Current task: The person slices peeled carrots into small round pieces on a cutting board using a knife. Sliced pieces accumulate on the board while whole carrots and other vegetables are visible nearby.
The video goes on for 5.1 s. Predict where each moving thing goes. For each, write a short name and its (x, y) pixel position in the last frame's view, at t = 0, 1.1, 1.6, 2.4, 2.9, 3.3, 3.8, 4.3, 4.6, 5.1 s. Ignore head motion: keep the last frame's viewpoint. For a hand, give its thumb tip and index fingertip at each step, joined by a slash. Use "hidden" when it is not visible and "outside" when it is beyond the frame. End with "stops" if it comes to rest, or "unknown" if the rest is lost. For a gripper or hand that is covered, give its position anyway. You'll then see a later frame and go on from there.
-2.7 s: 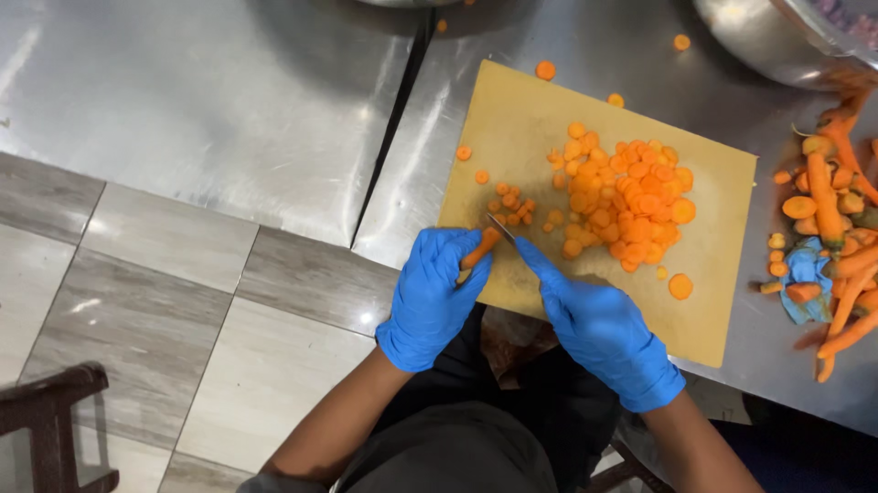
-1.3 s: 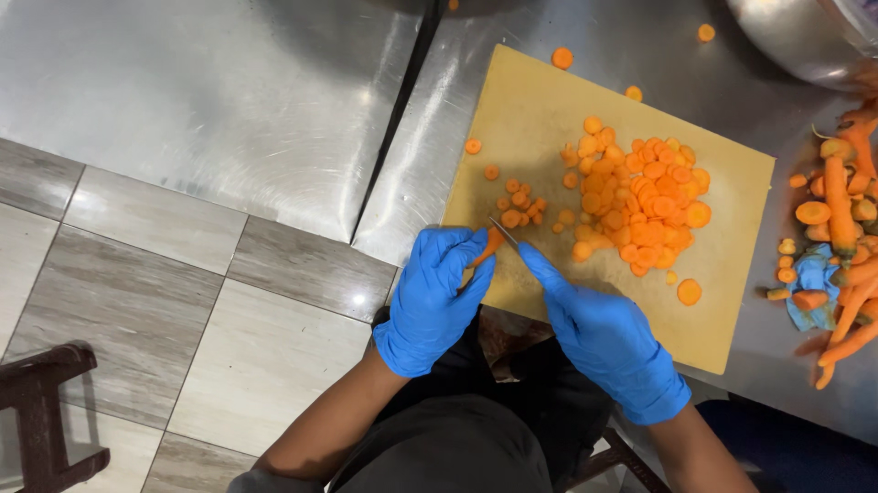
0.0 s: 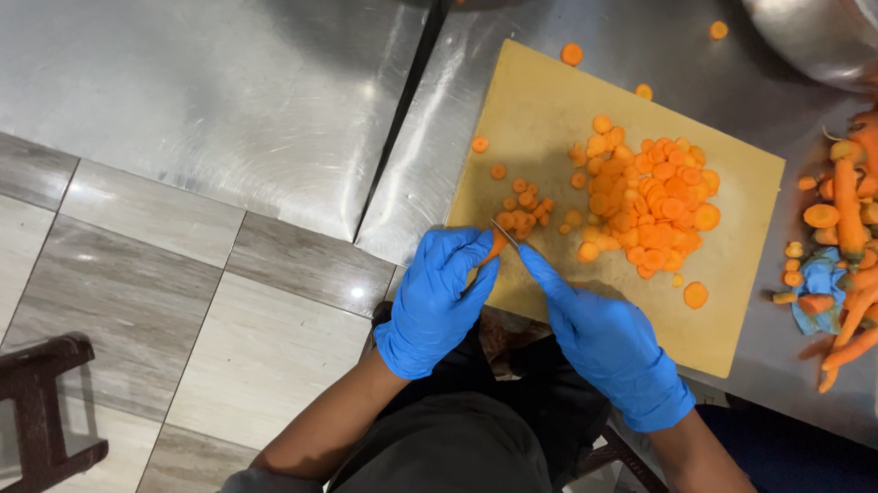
short carrot piece: (494, 246) (492, 257) (494, 263) (477, 266) (489, 257) (485, 261) (473, 257) (470, 269) (469, 273) (470, 277)
left hand: (494, 265)/(492, 235) (491, 264)/(486, 241) (486, 267)/(485, 239) (487, 264)/(483, 241) (484, 260)/(480, 237) (484, 265)/(483, 245) (481, 262)/(481, 243) stops
right hand: (553, 301)/(531, 250) (554, 308)/(529, 260) (548, 302)/(526, 256) (549, 302)/(520, 257) (542, 302)/(515, 253) (548, 302)/(521, 251) (546, 301)/(518, 253) (544, 308)/(517, 261) stops

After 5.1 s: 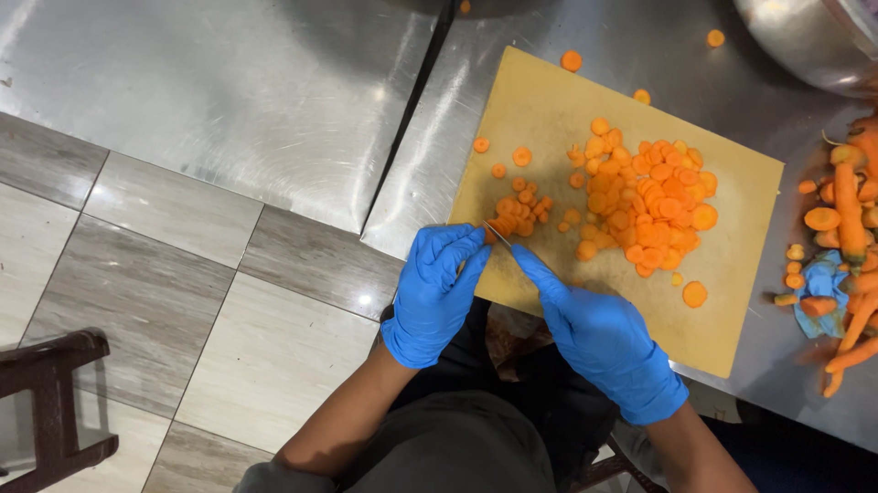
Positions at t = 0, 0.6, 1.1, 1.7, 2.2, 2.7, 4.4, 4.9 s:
steel kitchen knife: (508, 244) (505, 243) (502, 243) (571, 304) (703, 339) (729, 258) (721, 318) (721, 318)
short carrot piece: (488, 234) (486, 234) (489, 235) (502, 226) (517, 225) stops
bunch of whole carrots: hidden hidden hidden hidden hidden hidden (818, 196) (717, 241)
left hand: (485, 255)/(482, 233) (481, 254)/(478, 237) (485, 252)/(481, 241) (484, 252)/(488, 227) (515, 268)/(514, 243) (546, 290)/(552, 263) unknown
right hand: (547, 297)/(523, 254) (542, 299)/(522, 254) (545, 299)/(518, 253) (574, 324)/(553, 269) (630, 329)/(634, 278) (685, 269)/(726, 230) unknown

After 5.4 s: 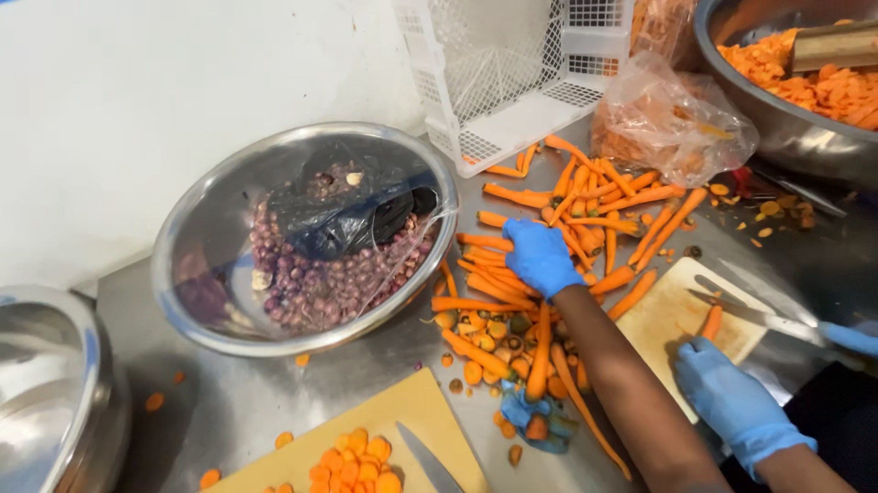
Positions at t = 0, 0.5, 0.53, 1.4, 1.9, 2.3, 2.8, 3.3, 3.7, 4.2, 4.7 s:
whole carrot with green stem end: hidden hidden hidden (522, 219) (390, 301) outside outside outside (376, 388) (549, 263) (534, 261)
bunch of whole carrots: (497, 267) (502, 226) (502, 222) (528, 233) (497, 221) (492, 204) (506, 201) (524, 185) (576, 195) (541, 194) (545, 172)
slender whole carrot: (473, 305) (473, 305) (473, 305) (473, 305) (473, 305) (473, 305) (473, 305) (473, 305) (473, 305) (471, 240) (476, 231)
right hand: (512, 260)/(504, 239) (519, 243)/(515, 205) (519, 243)/(517, 204) (540, 230)/(531, 213) (514, 240)/(509, 213) (495, 228)/(501, 201) (497, 236)/(506, 204) (519, 222)/(531, 191) (582, 225)/(595, 193) (541, 213)/(554, 193) (540, 192)/(558, 177)

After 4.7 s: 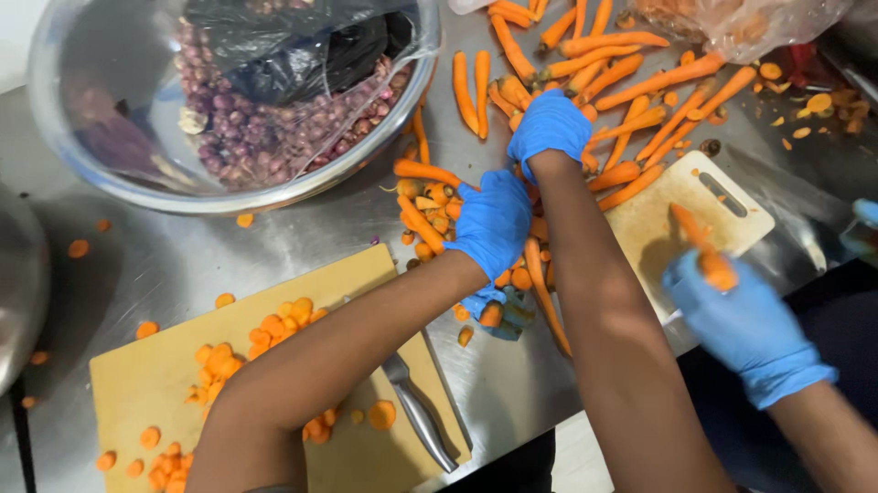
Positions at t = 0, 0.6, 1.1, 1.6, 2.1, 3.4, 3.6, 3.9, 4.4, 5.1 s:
whole carrot with green stem end: (504, 216) (475, 218) outside outside outside (57, 396) (27, 490) outside outside outside
bunch of whole carrots: (524, 104) (551, 130) (410, 229) (155, 326) (166, 318) (188, 288) (151, 326) (166, 322) stops
slender whole carrot: (439, 175) (379, 196) outside outside outside hidden hidden hidden hidden hidden
small pile of carrot slices: (170, 468) (170, 468) (170, 468) (170, 468) (170, 468) (170, 468) (170, 468) (194, 484) hidden hidden
left hand: (514, 210)/(517, 196) (457, 200)/(469, 174) outside outside outside (74, 390)/(50, 365) (14, 474)/(41, 440) outside outside outside
right hand: (516, 129)/(538, 111) (529, 155)/(554, 135) (374, 346)/(358, 260) (185, 365)/(129, 338) (202, 348)/(112, 337) (164, 351)/(106, 344) (148, 394)/(86, 379) outside (203, 452)/(165, 434) outside/(166, 477)

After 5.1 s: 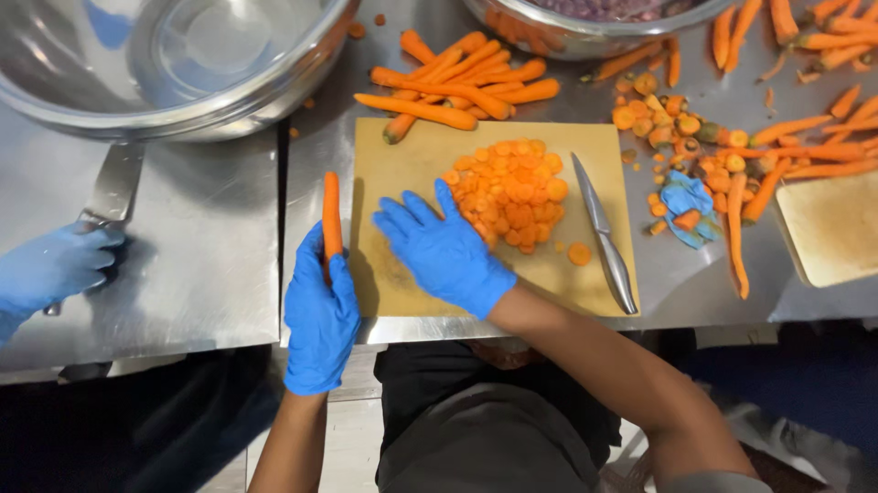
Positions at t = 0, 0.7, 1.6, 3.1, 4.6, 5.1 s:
steel kitchen knife: (602, 233) (638, 215) (437, 266) (553, 209) (441, 253) (443, 251)
whole carrot with green stem end: (332, 230) (413, 249) (403, 249) (403, 260) (409, 236) (408, 236)
left hand: (339, 257)/(321, 224) (408, 269)/(408, 235) (389, 290)/(394, 238) (392, 286)/(398, 249) (397, 264)/(408, 232) (397, 264)/(409, 229)
right hand: (414, 247)/(391, 213) (611, 250)/(628, 202) (473, 308)/(443, 263) (573, 234)/(560, 220) (478, 293)/(448, 249) (479, 288)/(448, 247)

